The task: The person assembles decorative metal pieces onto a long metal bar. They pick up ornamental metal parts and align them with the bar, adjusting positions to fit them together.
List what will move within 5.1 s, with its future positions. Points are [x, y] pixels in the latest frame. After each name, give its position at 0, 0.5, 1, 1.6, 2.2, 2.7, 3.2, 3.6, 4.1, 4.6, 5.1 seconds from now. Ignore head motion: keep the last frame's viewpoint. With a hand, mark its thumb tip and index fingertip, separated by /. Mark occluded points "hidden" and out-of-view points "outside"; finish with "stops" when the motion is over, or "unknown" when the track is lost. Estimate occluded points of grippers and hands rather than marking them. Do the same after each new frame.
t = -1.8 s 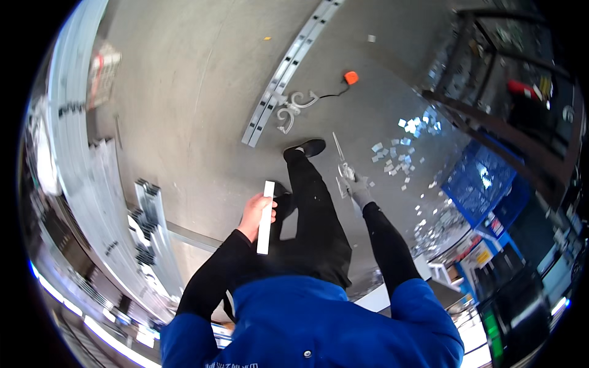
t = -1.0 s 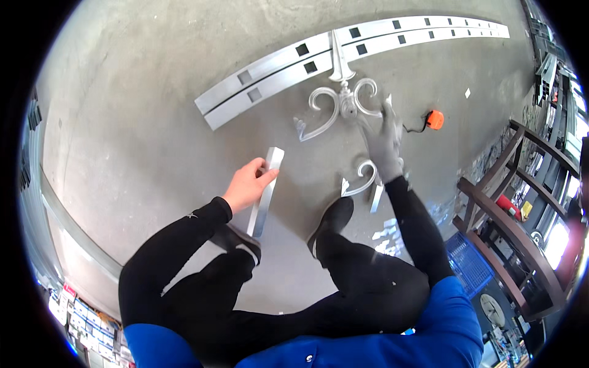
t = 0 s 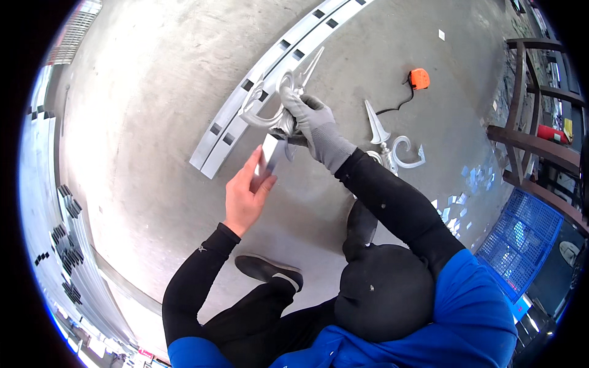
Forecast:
silver scrolled spear finial: [284, 106] [273, 120] [317, 136] [340, 135] [340, 135] [340, 135] [352, 129] [354, 139] [228, 162] [228, 173] [247, 176]
short square metal tube: [266, 164] [250, 182] [297, 205] [297, 165] [293, 179] [310, 148] [354, 115] [358, 123] [289, 168] [278, 180] [283, 182]
long metal bar with square holes: [300, 55] [300, 55] [300, 55] [292, 68] [305, 72] [301, 73] [296, 79] stops
left hand: [273, 178]/[259, 147] [258, 177]/[248, 158] [292, 217]/[288, 210] [228, 166]/[214, 150] [236, 174]/[232, 161] [231, 182]/[223, 168] [248, 185]/[239, 166] [313, 196]/[301, 174] [215, 167]/[221, 154] [208, 168]/[214, 160] [232, 173]/[231, 162]
right hand: [282, 93]/[288, 102] [282, 116]/[287, 117] [331, 129]/[334, 127] [292, 180]/[289, 164] [284, 181]/[285, 180] [303, 145]/[300, 144] [347, 137]/[359, 105] [354, 151]/[355, 118] [301, 181]/[292, 158] [292, 189]/[283, 170] [280, 188]/[279, 173]

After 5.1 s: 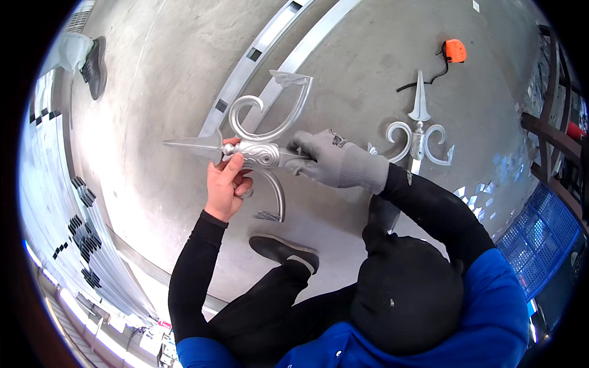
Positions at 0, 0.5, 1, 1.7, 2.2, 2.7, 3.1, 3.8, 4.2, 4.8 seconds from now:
silver scrolled spear finial: [255, 154] [158, 151] [216, 121] [215, 123] [226, 121] [233, 126] [202, 119] [196, 119] [201, 121] [202, 125]
short square metal tube: [296, 159] [210, 146] [274, 130] [271, 139] [272, 141] [278, 148] [237, 142] [232, 144] [233, 147] [239, 153]
long metal bar with square holes: [306, 48] [299, 54] [357, 75] [353, 80] [357, 85] [360, 98] [351, 92] [350, 99] [351, 100] [353, 104]
left hand: [236, 152]/[236, 139] [142, 156]/[155, 148] [193, 119]/[199, 115] [191, 118]/[197, 112] [206, 113]/[215, 109] [211, 117]/[221, 113] [187, 112]/[201, 113] [180, 111]/[193, 105] [185, 111]/[199, 106] [185, 115]/[197, 111]
right hand: [291, 167]/[291, 149] [264, 97]/[268, 86] [326, 133]/[315, 126] [321, 142]/[309, 137] [322, 147]/[306, 137] [323, 156]/[331, 134] [301, 134]/[295, 127] [298, 143]/[292, 134] [296, 152]/[292, 144] [300, 155]/[296, 147]

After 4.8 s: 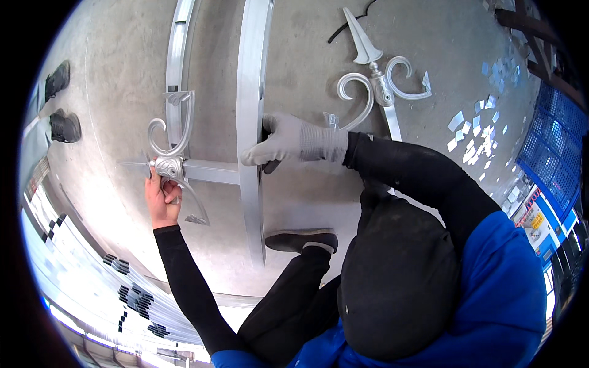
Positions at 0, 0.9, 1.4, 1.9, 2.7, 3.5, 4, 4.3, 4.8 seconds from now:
silver scrolled spear finial: [169, 167] [173, 154] [154, 167] [150, 168] [164, 174] [196, 182] [225, 170] [212, 158] [201, 141]
short square metal tube: [213, 172] [212, 157] [198, 174] [192, 174] [215, 168] [241, 174] [268, 171] [263, 163] [255, 145]
long metal bar with square holes: [251, 97] [246, 100] [226, 115] [222, 112] [247, 97] [274, 64] [274, 48] [262, 45] [241, 31]
left hand: [150, 167]/[159, 158] [164, 167]/[144, 164] [175, 166]/[155, 152] [170, 170]/[152, 159] [213, 168]/[184, 155] [166, 187]/[164, 174] [198, 173]/[195, 162] [187, 160]/[169, 153] [255, 168]/[215, 136]
right hand: [245, 162]/[245, 151] [229, 153]/[225, 155] [214, 166]/[210, 166] [209, 164]/[208, 161] [239, 148]/[234, 141] [272, 153]/[255, 140] [273, 157]/[268, 145] [261, 148]/[258, 140] [238, 135]/[238, 129]

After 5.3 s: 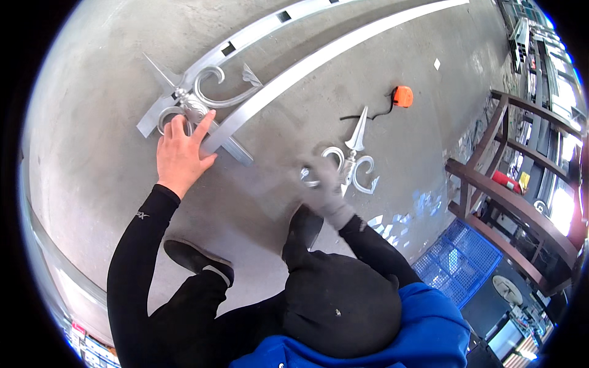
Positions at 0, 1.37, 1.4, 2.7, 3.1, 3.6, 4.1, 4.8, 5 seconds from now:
silver scrolled spear finial: [193, 107] [135, 149] [131, 154] [124, 159] [124, 162] [125, 161] [126, 162] [162, 170] [170, 168]
silver scrolled spear finial with stem: [348, 169] [412, 53] [402, 42] [233, 14] [234, 13] [237, 30] [235, 32] [244, 70] [244, 70]
short square metal tube: [230, 145] [176, 180] [173, 184] [163, 197] [162, 197] [163, 199] [164, 201] [197, 202] [200, 199]
long metal bar with square holes: [308, 66] [287, 69] [281, 72] [257, 98] [255, 98] [249, 105] [252, 103] [316, 90] [311, 100]
left hand: [206, 156]/[212, 110] [150, 190]/[154, 155] [147, 194]/[150, 159] [140, 203]/[145, 169] [140, 204]/[145, 169] [141, 207]/[143, 170] [140, 207]/[143, 169] [180, 214]/[180, 175] [185, 169]/[182, 131]
right hand: [293, 178]/[300, 160] [392, 66]/[404, 53] [381, 57]/[395, 44] [228, 42]/[247, 17] [231, 39]/[247, 18] [228, 63]/[248, 39] [230, 63]/[246, 37] [256, 97]/[269, 71] [294, 129]/[300, 126]

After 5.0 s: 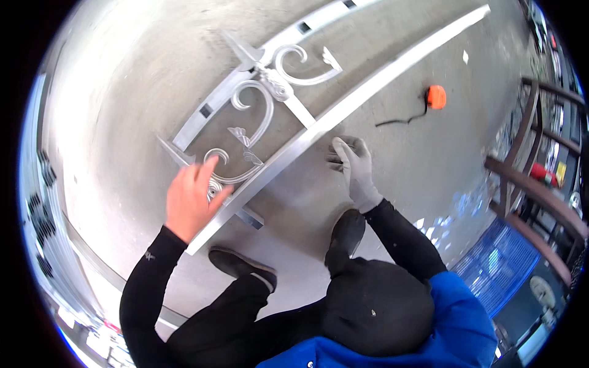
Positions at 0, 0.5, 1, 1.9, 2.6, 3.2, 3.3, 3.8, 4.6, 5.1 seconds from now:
silver scrolled spear finial: [212, 187] [213, 183] [206, 189] [214, 197] [210, 217] [205, 223] [205, 220] [203, 223] [217, 207] [222, 212]
silver scrolled spear finial with stem: [274, 84] [259, 88] [251, 91] [239, 97] [254, 93] [265, 85] [263, 87] [262, 86] [279, 103] [275, 106]
short square metal tube: [244, 213] [252, 208] [245, 218] [250, 224] [257, 238] [256, 252] [255, 251] [256, 249] [260, 230] [261, 231]
long metal bar with square holes: [345, 108] [326, 117] [321, 120] [309, 122] [318, 131] [320, 121] [320, 120] [318, 119] [317, 124] [328, 129]
left hand: [227, 186]/[220, 151] [261, 91]/[253, 66] [248, 92]/[247, 72] [232, 97]/[234, 78] [256, 119]/[246, 67] [274, 117]/[295, 113] [269, 117]/[292, 114] [273, 123]/[293, 117] [273, 120]/[297, 95] [261, 107]/[246, 70]
right hand: [331, 139]/[337, 134] [298, 137]/[319, 125] [295, 139]/[302, 131] [288, 142]/[295, 128] [303, 149]/[305, 131] [298, 151]/[303, 127] [297, 152]/[303, 128] [296, 153]/[301, 126] [300, 145]/[303, 129] [314, 146]/[316, 132]

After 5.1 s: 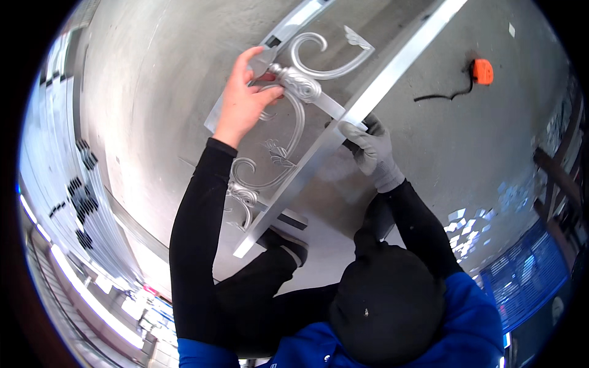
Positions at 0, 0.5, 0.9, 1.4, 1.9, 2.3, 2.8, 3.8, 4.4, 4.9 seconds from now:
silver scrolled spear finial: [245, 195] [250, 193] [242, 180] [238, 176] [217, 151] [210, 154] [215, 154] [215, 144] [184, 158] [248, 183]
silver scrolled spear finial with stem: [300, 85] [306, 96] [314, 90] [311, 84] [303, 77] [293, 84] [298, 86] [305, 79] [307, 49] [373, 96]
short square metal tube: [283, 215] [281, 213] [284, 212] [275, 206] [245, 182] [238, 186] [243, 186] [241, 178] [201, 163] [245, 172]
long metal bar with square holes: [359, 109] [368, 90] [373, 83] [363, 90] [347, 97] [331, 104] [339, 112] [326, 113] [308, 83] [342, 95]
left hand: [281, 88]/[264, 51] [293, 104]/[280, 71] [288, 205]/[272, 188] [264, 207]/[257, 196] [235, 185]/[228, 173] [307, 138]/[303, 122] [311, 140]/[308, 123] [223, 184]/[218, 175] [203, 188]/[194, 185] [211, 206]/[201, 188]
right hand: [344, 127]/[347, 111] [338, 126]/[338, 121] [349, 127]/[349, 128] [351, 123]/[346, 118] [329, 129]/[342, 117] [285, 73]/[282, 50] [286, 89]/[289, 68] [374, 100]/[365, 87] [368, 59]/[365, 50] [392, 79]/[398, 72]

